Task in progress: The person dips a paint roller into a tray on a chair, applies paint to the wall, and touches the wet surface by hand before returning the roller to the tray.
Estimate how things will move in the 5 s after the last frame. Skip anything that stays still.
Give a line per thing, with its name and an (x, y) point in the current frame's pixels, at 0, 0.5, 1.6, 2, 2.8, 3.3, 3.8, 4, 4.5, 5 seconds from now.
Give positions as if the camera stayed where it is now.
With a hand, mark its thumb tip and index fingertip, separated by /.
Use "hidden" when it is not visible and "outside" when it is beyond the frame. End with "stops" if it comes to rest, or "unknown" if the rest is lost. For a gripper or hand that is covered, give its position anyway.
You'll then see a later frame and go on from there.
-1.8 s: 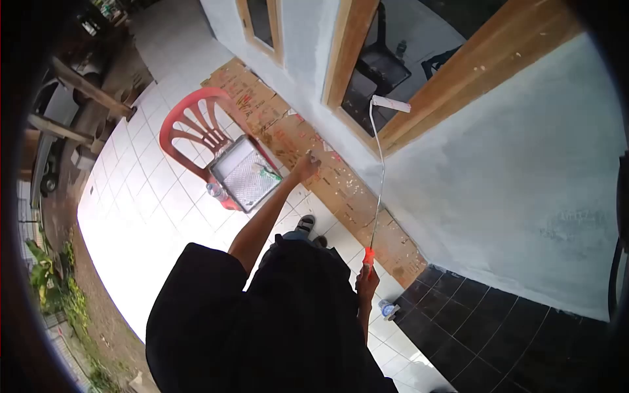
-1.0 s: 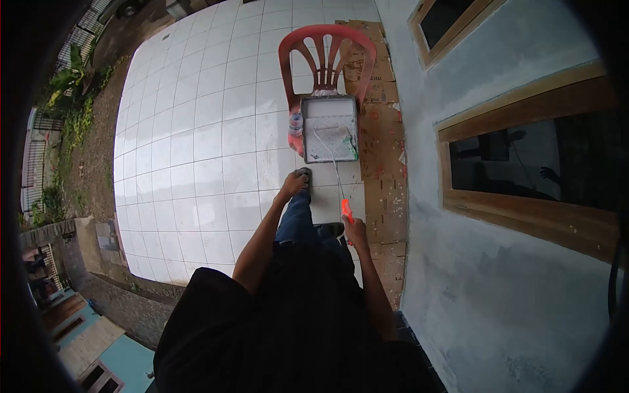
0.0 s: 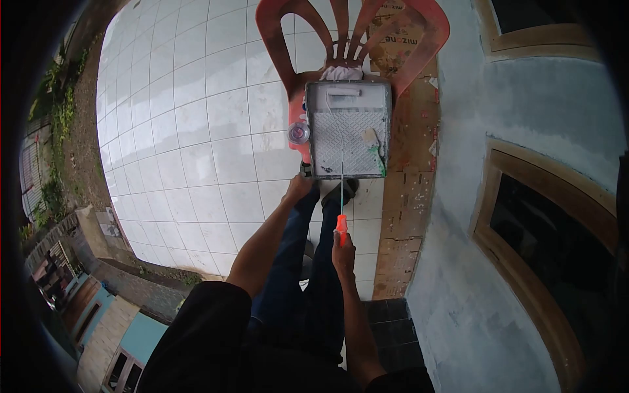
long paint roller with orange handle: (342, 162) (336, 173) (355, 171) (364, 164) (363, 163) (342, 164) (335, 179) (338, 183) (356, 184) (371, 172)
left hand: (310, 177)/(306, 181) (314, 157)/(307, 152) stops
right hand: (337, 234)/(339, 236) (335, 245)/(339, 248) (349, 241)/(352, 246) (364, 231)/(365, 236) (357, 229)/(358, 233) (340, 230)/(344, 236) (335, 249)/(340, 254) (339, 254)/(342, 260) (356, 258)/(360, 264) (370, 239)/(372, 245)

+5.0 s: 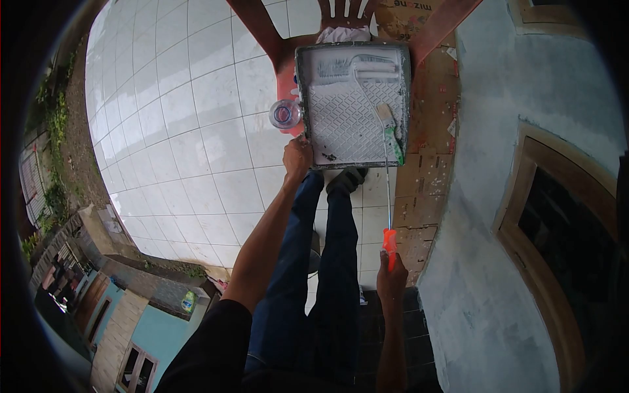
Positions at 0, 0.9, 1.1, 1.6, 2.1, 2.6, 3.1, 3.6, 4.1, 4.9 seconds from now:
long paint roller with orange handle: (386, 162) (339, 162) (340, 171) (335, 160) (335, 168) (354, 181) (351, 181) (366, 154) (339, 149) (356, 183)
right hand: (384, 251)/(387, 256) (344, 252)/(349, 256) (345, 262)/(348, 264) (333, 247)/(338, 251) (334, 258)/(338, 264) (349, 275)/(351, 278) (345, 274)/(348, 276) (361, 243)/(361, 247) (341, 240)/(346, 247) (347, 286)/(351, 287)

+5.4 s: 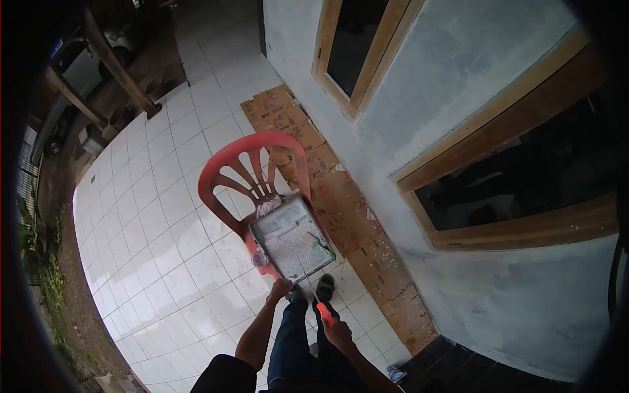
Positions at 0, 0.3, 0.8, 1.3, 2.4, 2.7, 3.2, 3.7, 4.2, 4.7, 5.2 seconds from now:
long paint roller with orange handle: (304, 271) (305, 270) (307, 270) (308, 265) (298, 258) (296, 267) (295, 269) (314, 256) (318, 253) (341, 253) (383, 227)
left hand: (293, 288)/(289, 286) (285, 285)/(285, 283) (278, 271)/(277, 270) (279, 261)/(277, 262) (284, 274)/(280, 277) (284, 274)/(277, 274) (285, 271)/(274, 268) (286, 273)/(278, 269) (288, 273)/(277, 271) (295, 278)/(296, 275) (328, 210)/(332, 214)
right hand: (323, 319)/(331, 325) (323, 314)/(332, 319) (326, 313)/(335, 320) (325, 304)/(334, 310) (323, 300)/(332, 305) (323, 307)/(332, 312) (321, 312)/(330, 317) (336, 297)/(342, 305) (343, 295)/(349, 301) (371, 314)/(375, 317) (426, 294)/(429, 296)

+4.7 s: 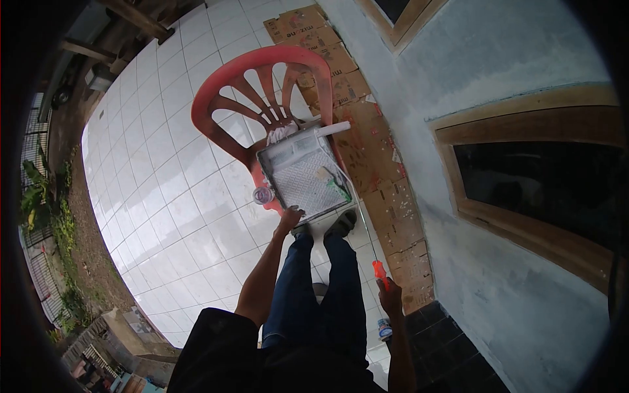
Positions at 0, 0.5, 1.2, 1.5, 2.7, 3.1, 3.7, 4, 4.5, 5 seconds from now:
long paint roller with orange handle: (358, 201) (413, 182) (438, 151) (425, 109) outside outside outside outside outside outside
left hand: (301, 219)/(303, 216) (351, 148)/(355, 154) (359, 72)/(379, 76) (344, 42)/(363, 50) outside outside outside outside outside unknown
right hand: (377, 282)/(381, 285) (442, 274)/(444, 277) (482, 242)/(483, 249) (482, 199)/(484, 208) outside outside outside outside outside outside

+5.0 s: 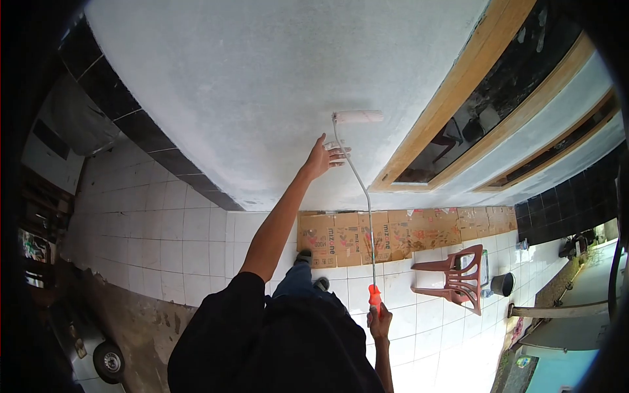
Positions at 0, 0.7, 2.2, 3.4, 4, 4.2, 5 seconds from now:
long paint roller with orange handle: (370, 209) (371, 203) (367, 192) (357, 163) (350, 145) (348, 164) (348, 174)
left hand: (325, 134)/(345, 142) (354, 146)/(358, 157) (348, 146)/(347, 151) (324, 132)/(323, 127) (320, 122)/(316, 116) (318, 123)/(312, 120) (319, 129)/(310, 134)
right hand: (372, 305)/(370, 309) (370, 297)/(369, 304) (370, 289)/(370, 293) (356, 264)/(359, 267) (341, 250)/(343, 250) (341, 262)/(342, 263) (343, 268)/(344, 271)

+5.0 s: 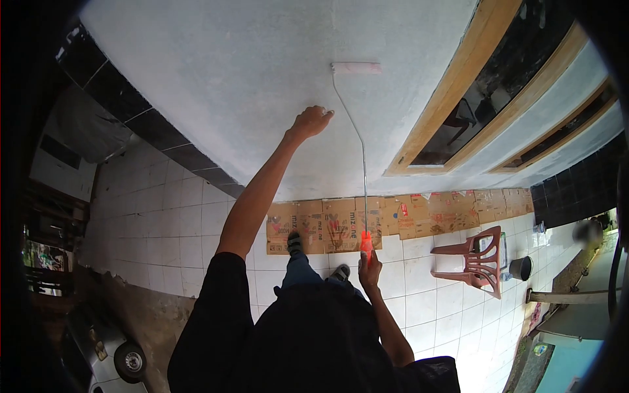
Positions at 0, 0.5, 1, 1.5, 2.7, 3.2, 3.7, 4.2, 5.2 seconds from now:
long paint roller with orange handle: (364, 157) (371, 86) (360, 139) (368, 71) (368, 21) (343, 176) (372, 96) (343, 162) (337, 158)
left hand: (332, 113)/(323, 119) (335, 126)/(321, 125) (297, 94)/(292, 71) (286, 86)/(279, 53) (243, 68)/(227, 37) (243, 84)/(232, 53) (279, 158)/(279, 150) (261, 118)/(242, 94) (224, 29)/(211, 11)
right hand: (363, 252)/(364, 255) (365, 214)/(360, 217) (355, 231)/(355, 229) (350, 192)/(348, 199) (343, 160)/(337, 174) (331, 243)/(328, 252) (339, 202)/(333, 213) (337, 244)/(337, 254) (338, 243)/(332, 253)

